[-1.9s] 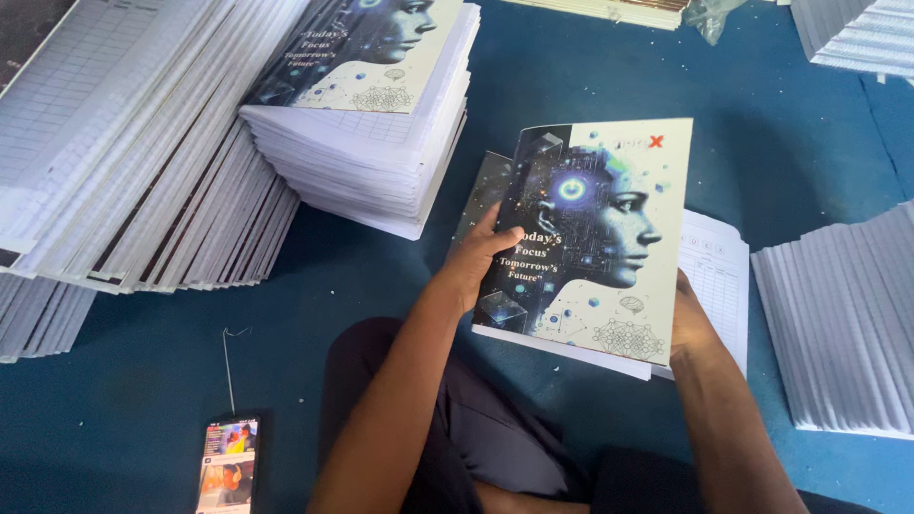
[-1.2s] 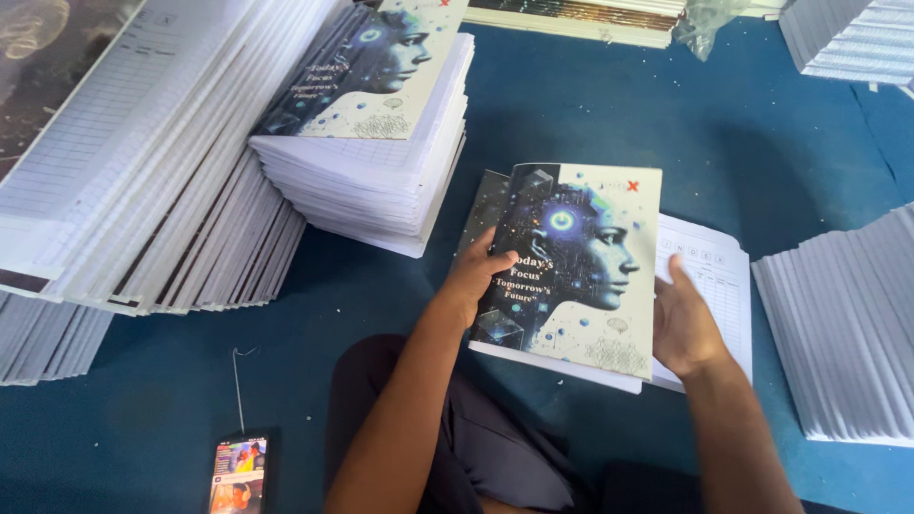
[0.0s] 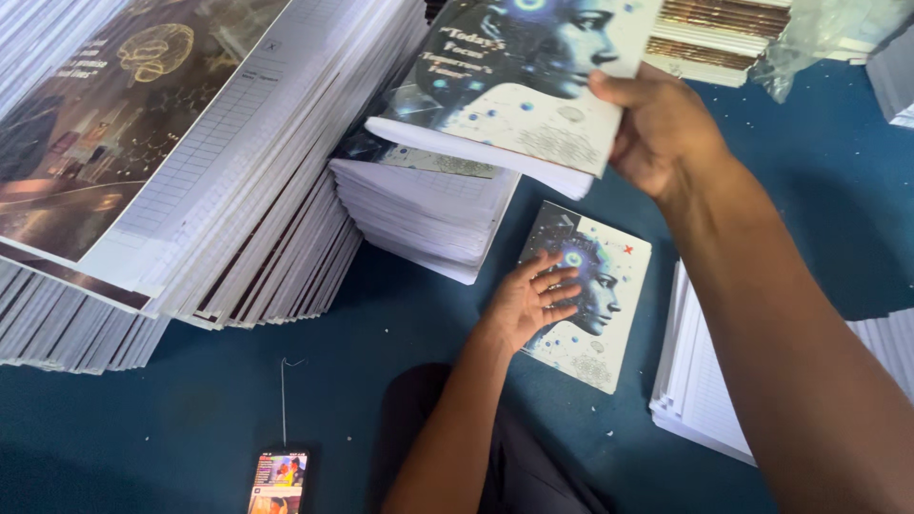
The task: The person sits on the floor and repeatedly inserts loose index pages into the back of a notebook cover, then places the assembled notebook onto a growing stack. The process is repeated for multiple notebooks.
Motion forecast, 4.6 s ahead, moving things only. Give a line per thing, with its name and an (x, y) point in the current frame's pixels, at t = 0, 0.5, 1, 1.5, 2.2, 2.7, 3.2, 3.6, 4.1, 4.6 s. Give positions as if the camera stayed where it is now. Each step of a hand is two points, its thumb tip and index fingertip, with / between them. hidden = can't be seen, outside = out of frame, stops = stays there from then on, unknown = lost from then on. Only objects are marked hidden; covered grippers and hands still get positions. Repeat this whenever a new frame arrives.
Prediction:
notebook with robot-face cover: (521, 69) (457, 104) (454, 111) (456, 113) (466, 111) stops
folded index sheet: (703, 364) (703, 364) (703, 364) (703, 364) (703, 364) (703, 364) (703, 364) (903, 417) outside (848, 386)
left hand: (542, 253)/(563, 258) (548, 252)/(570, 257) (550, 254)/(570, 259) (555, 266)/(563, 268) (584, 281)/(577, 287) (683, 378)/(702, 347) (698, 426)/(730, 384) (699, 426)/(724, 384) (729, 400)/(715, 360) (680, 356)/(670, 335)
right hand: (598, 73)/(587, 60) (502, 112)/(500, 111) (497, 130)/(504, 146) (498, 141)/(517, 154) (740, 218)/(712, 240) (778, 418)/(798, 409) (753, 435)/(834, 473) (753, 438)/(818, 459) (752, 411)/(785, 394) (717, 421)/(727, 386)

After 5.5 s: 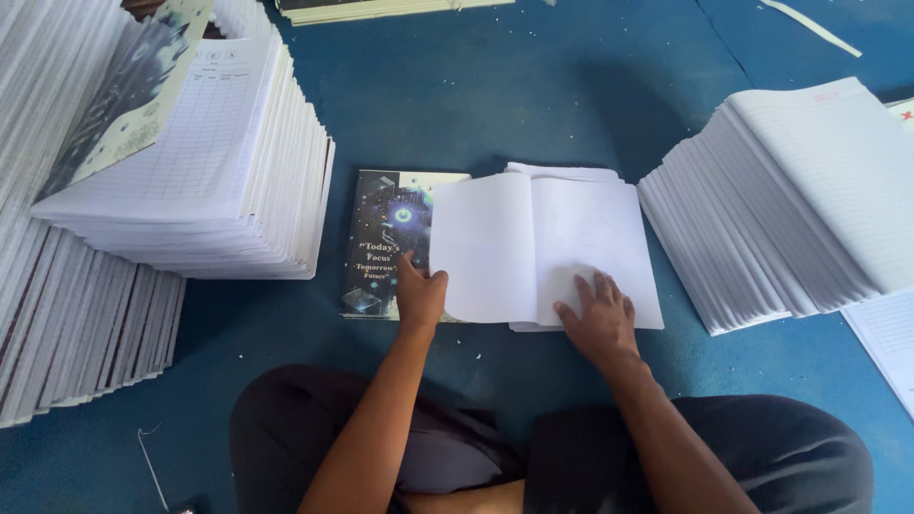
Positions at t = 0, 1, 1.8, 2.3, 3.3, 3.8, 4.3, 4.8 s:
folded index sheet: (540, 250) (539, 252) (541, 249) (540, 249) (534, 254) (518, 245) (536, 248) (573, 283)
bundle of ruled pages: (835, 183) (837, 173) (824, 179) (818, 181) (802, 227) (645, 230) (605, 248) (635, 237)
left hand: (442, 276)/(412, 253) (461, 273)/(444, 243) (461, 300)/(425, 275) (457, 301)/(422, 271) (438, 287)/(415, 247) (436, 257)/(440, 244) (461, 232)/(505, 251) (519, 291)/(506, 266)
right hand: (559, 305)/(582, 276) (805, 234)/(844, 201) (814, 202)/(844, 208) (845, 200)/(898, 221) (830, 205)/(846, 185) (686, 222)/(698, 205) (631, 243)/(639, 229) (611, 247)/(622, 248)

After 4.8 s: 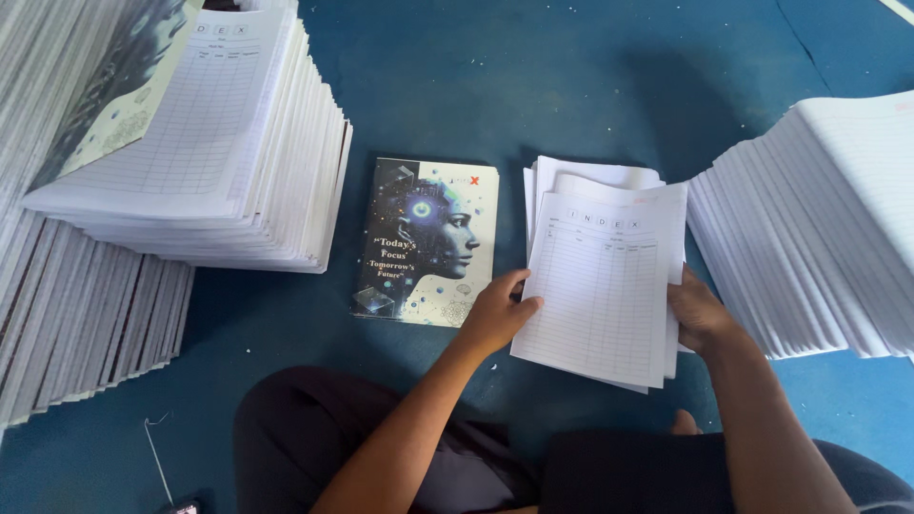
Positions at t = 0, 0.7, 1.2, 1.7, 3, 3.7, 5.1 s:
robot-face notebook cover: (427, 241) (427, 241) (427, 241) (427, 241) (427, 241) (427, 241) (410, 233)
folded index sheet: (597, 290) (576, 287) (569, 282) (568, 286) (549, 279) (573, 276) (562, 265)
bundle of ruled pages: (671, 250) (585, 168) hidden hidden hidden hidden hidden
left hand: (540, 301)/(527, 271) (501, 260)/(518, 246) (493, 256)/(501, 232) (493, 258)/(515, 253) (496, 255)/(516, 256) (485, 271)/(482, 268) (408, 275)/(395, 278)
right hand: (644, 260)/(654, 258) (630, 262)/(626, 247) (631, 268)/(620, 255) (624, 272)/(617, 259) (630, 250)/(584, 267) (602, 290)/(603, 264) (584, 282)/(592, 260)

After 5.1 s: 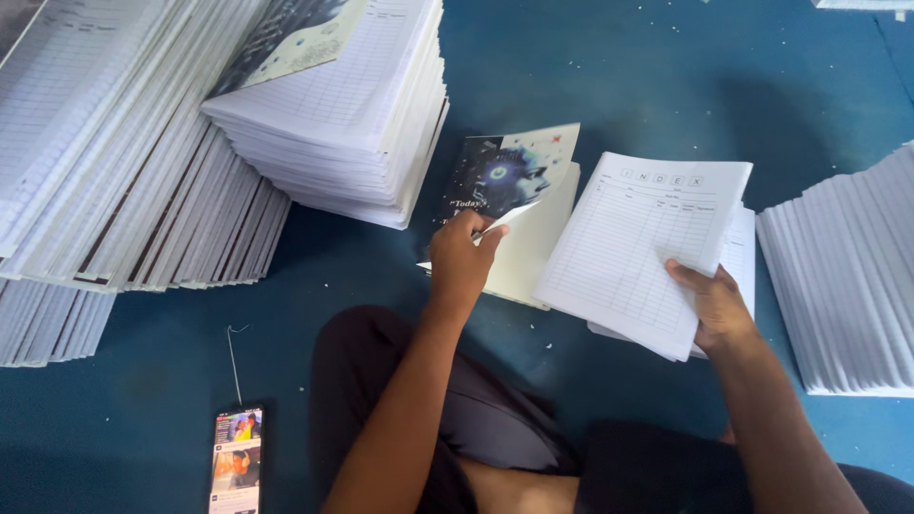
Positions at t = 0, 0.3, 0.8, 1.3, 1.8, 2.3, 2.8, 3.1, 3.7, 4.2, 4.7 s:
robot-face notebook cover: (507, 193) (502, 185) (524, 213) (547, 222) (560, 224) (555, 218) (556, 209) (559, 210) (553, 226) (570, 187) outside
folded index sheet: (646, 250) (595, 230) (608, 173) (560, 109) (566, 102) hidden hidden hidden hidden hidden hidden
left hand: (504, 228)/(490, 229) (509, 231)/(491, 228) (542, 281)/(517, 259) (470, 212)/(463, 184) (473, 210)/(467, 177) (470, 209)/(464, 176) (482, 216)/(471, 183) (491, 219)/(478, 184) (494, 222)/(478, 183) (452, 185)/(480, 185) (463, 200)/(486, 207)
right hand: (668, 267)/(675, 251) (608, 244)/(621, 230) (571, 229)/(565, 220) (598, 220)/(594, 215) (605, 222)/(605, 217) (599, 234)/(595, 224) (612, 234)/(606, 228) (620, 229)/(611, 222) (646, 207)/(607, 209) (621, 214)/(613, 189) outside

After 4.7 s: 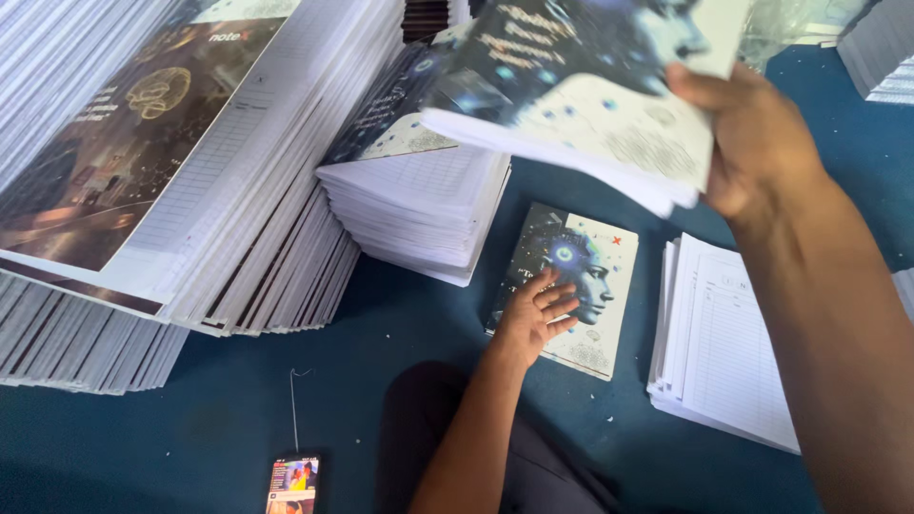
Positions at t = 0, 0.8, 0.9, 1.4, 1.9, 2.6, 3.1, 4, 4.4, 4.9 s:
robot-face notebook cover: (586, 64) (434, 95) (434, 94) (427, 113) (421, 121) (424, 100) stops
folded index sheet: (728, 343) (728, 343) (728, 343) (728, 343) (728, 343) (728, 343) (728, 343) (728, 343) outside (908, 356)
left hand: (545, 272)/(559, 277) (549, 268)/(565, 271) (549, 268)/(565, 272) (548, 270)/(564, 274) (552, 272)/(567, 275) (552, 282)/(562, 283) (566, 285)/(575, 288) (671, 404)/(694, 372) (679, 415)/(705, 390) (671, 419)/(692, 393)
right hand: (683, 69)/(667, 56) (474, 88)/(470, 82) (468, 96)/(469, 89) (459, 125)/(462, 126) (456, 143)/(497, 174) (538, 109)/(538, 126) (651, 238)/(643, 254) (734, 413)/(797, 418) (729, 407)/(803, 429) (765, 383)/(823, 378)

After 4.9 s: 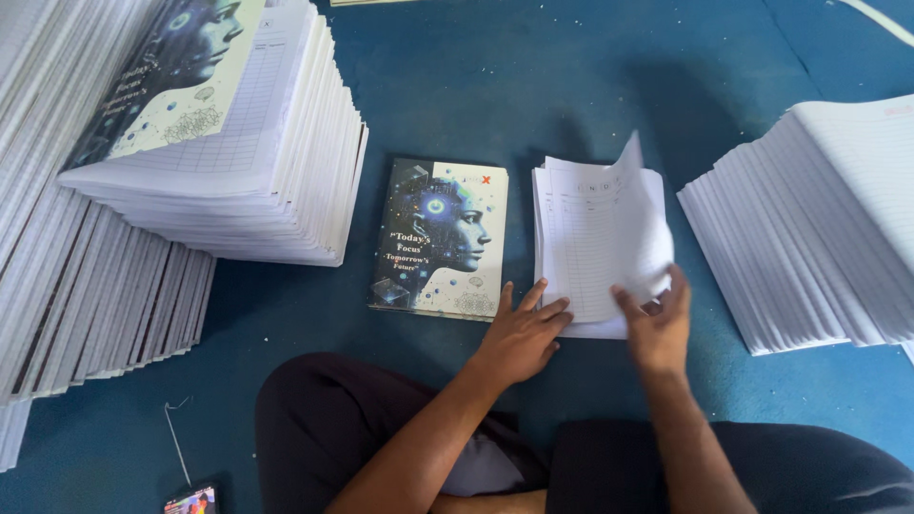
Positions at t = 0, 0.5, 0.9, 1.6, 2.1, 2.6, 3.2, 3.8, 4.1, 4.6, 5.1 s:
folded index sheet: (614, 240) (603, 244) (574, 238) (570, 248) (565, 252) (565, 254) (576, 260) stops
bundle of ruled pages: (864, 197) (864, 197) (864, 197) (864, 197) (864, 197) (864, 197) (899, 193) outside (876, 231) (813, 234) (698, 206)
left hand: (554, 347)/(568, 317) (553, 339)/(563, 314) (545, 271)/(551, 285) (515, 261)/(505, 280) (462, 256)/(454, 258) (453, 259)/(436, 236) (487, 265)/(483, 244) (747, 231)/(767, 242) (798, 218)/(800, 234) (748, 242)/(746, 221) (635, 222)/(629, 196)
right hand: (623, 289)/(674, 270) (633, 295)/(636, 307) (580, 313)/(594, 317) (604, 300)/(618, 303) (676, 300)/(692, 306) (710, 289)/(747, 281) (880, 252)/outside (805, 246)/(837, 225) (783, 264)/(799, 254) (883, 238)/outside (761, 238)/(746, 234)

